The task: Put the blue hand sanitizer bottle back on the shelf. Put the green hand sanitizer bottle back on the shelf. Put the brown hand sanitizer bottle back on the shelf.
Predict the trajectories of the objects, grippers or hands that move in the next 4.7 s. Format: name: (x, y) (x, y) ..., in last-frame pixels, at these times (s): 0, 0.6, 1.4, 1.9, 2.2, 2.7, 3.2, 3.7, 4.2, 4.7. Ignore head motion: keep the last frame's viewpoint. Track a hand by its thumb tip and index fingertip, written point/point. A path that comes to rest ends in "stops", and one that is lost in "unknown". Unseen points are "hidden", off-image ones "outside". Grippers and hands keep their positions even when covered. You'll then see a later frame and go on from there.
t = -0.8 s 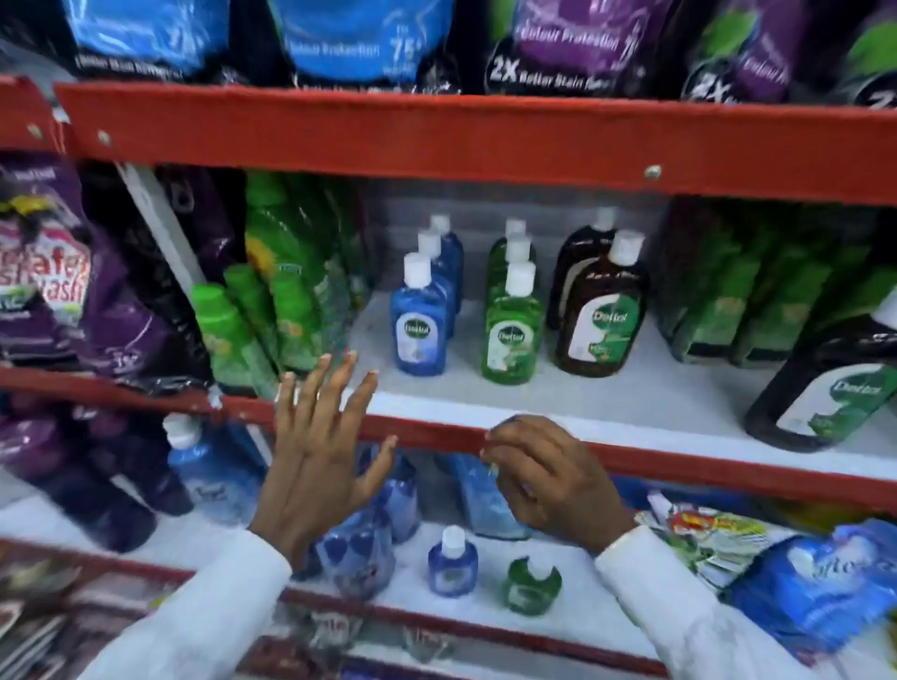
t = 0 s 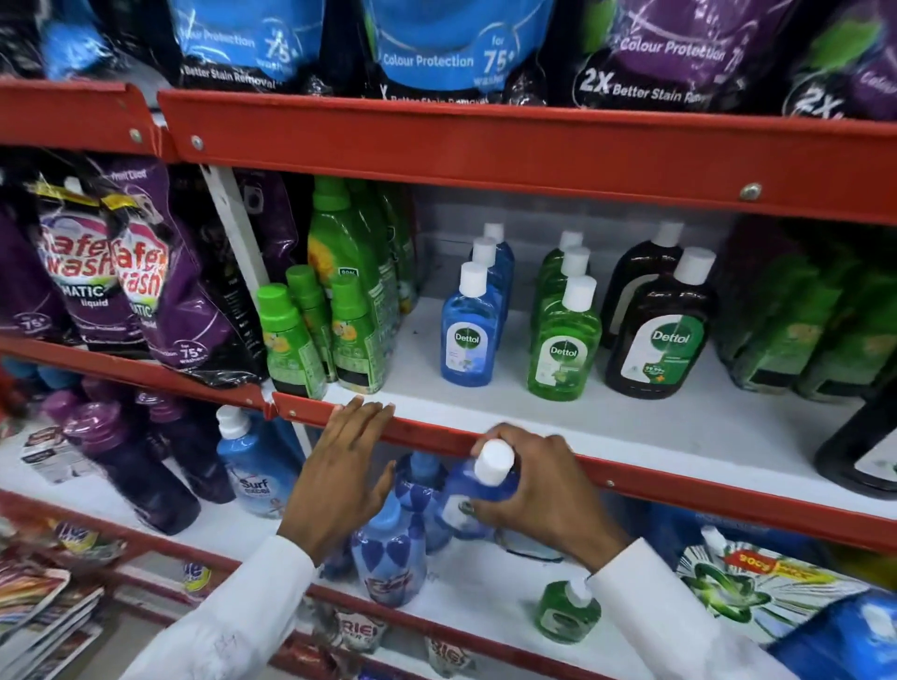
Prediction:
blue Dettol bottle: (474, 494) (447, 360) stops
green Dettol bottle: (568, 613) (568, 613) (568, 613) (578, 554) (600, 416) (543, 377) stops
large brown Dettol bottle: (866, 446) (866, 446) (866, 446) (866, 446) (866, 446) (866, 446) (866, 446) outside (782, 381) (720, 383)
left hand: (392, 465)/(390, 407) (397, 467)/(388, 406) (489, 479)/(488, 429) (489, 478)/(491, 429) (489, 480)/(494, 431) (490, 484)/(493, 432) (560, 498)/(559, 444) (594, 498)/(595, 446) (606, 510)/(611, 453) (621, 492)/(610, 430)
right hand: (469, 513)/(481, 458) (438, 360)/(453, 316) (568, 591)/(560, 546) (585, 574)/(582, 527) (596, 414)/(607, 355) (539, 372)/(547, 330) (631, 387)/(658, 338) (826, 412)/outside (647, 395)/(751, 379) (640, 423)/(708, 374)

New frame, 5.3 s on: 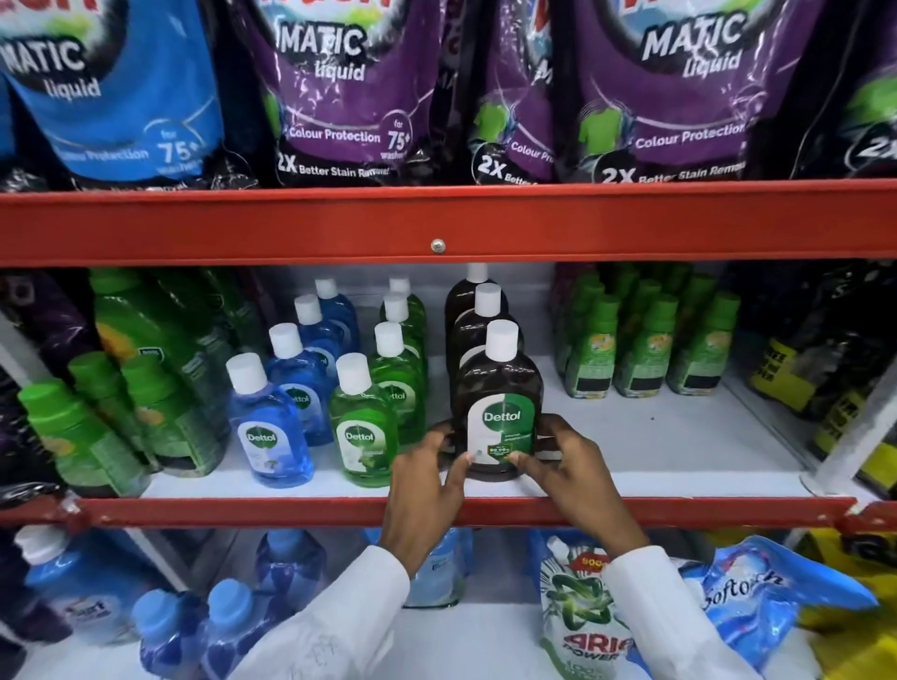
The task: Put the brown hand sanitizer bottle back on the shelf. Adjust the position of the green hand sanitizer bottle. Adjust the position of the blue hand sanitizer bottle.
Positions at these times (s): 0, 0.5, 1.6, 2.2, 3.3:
blue Dettol bottle: (268, 429) (268, 429) (268, 429) (268, 429) (289, 427)
green Dettol bottle: (363, 428) (363, 428) (391, 426) stops
left hand: (472, 449)/(457, 434) (452, 465)/(447, 437) (384, 459)/(372, 431) (305, 473)/(309, 457) (277, 462)/(264, 431)
right hand: (514, 455)/(525, 424) (513, 462)/(541, 422) (416, 452)/(419, 428) (411, 455)/(414, 427) (309, 452)/(323, 433)

